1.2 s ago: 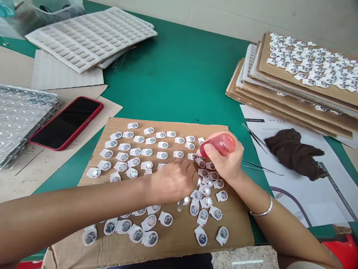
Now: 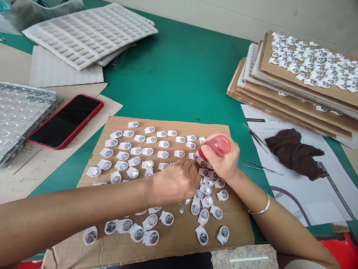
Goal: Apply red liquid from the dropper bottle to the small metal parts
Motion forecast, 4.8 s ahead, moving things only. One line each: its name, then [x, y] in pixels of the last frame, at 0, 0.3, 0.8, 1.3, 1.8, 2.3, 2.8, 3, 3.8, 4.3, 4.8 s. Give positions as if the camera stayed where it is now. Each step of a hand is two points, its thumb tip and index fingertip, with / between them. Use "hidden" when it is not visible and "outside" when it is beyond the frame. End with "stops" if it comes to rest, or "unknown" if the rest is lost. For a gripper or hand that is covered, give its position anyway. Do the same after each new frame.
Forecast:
red dropper bottle: [214, 147] [215, 146] [215, 145] [216, 145] [218, 147] [219, 149] [219, 150] stops
metal tweezers: [185, 198] [185, 198] [185, 197] [184, 194] [182, 180] [181, 177] [181, 176] [181, 175] [182, 164] [181, 161] [180, 159]
left hand: [192, 175]/[191, 177] [192, 175]/[191, 177] [190, 174]/[192, 176] [190, 174]/[190, 177] [185, 170]/[187, 176] [188, 168]/[189, 176] [189, 168]/[189, 177] [190, 168]/[191, 176] [190, 163]/[193, 170] [190, 161]/[191, 168] [193, 160]/[193, 166]
right hand: [202, 146]/[207, 145] [202, 145]/[207, 145] [203, 143]/[207, 145] [203, 143]/[209, 143] [202, 147]/[211, 145] [203, 149]/[212, 146] [204, 149]/[213, 147] [204, 150]/[213, 147] [205, 150]/[212, 149] stops

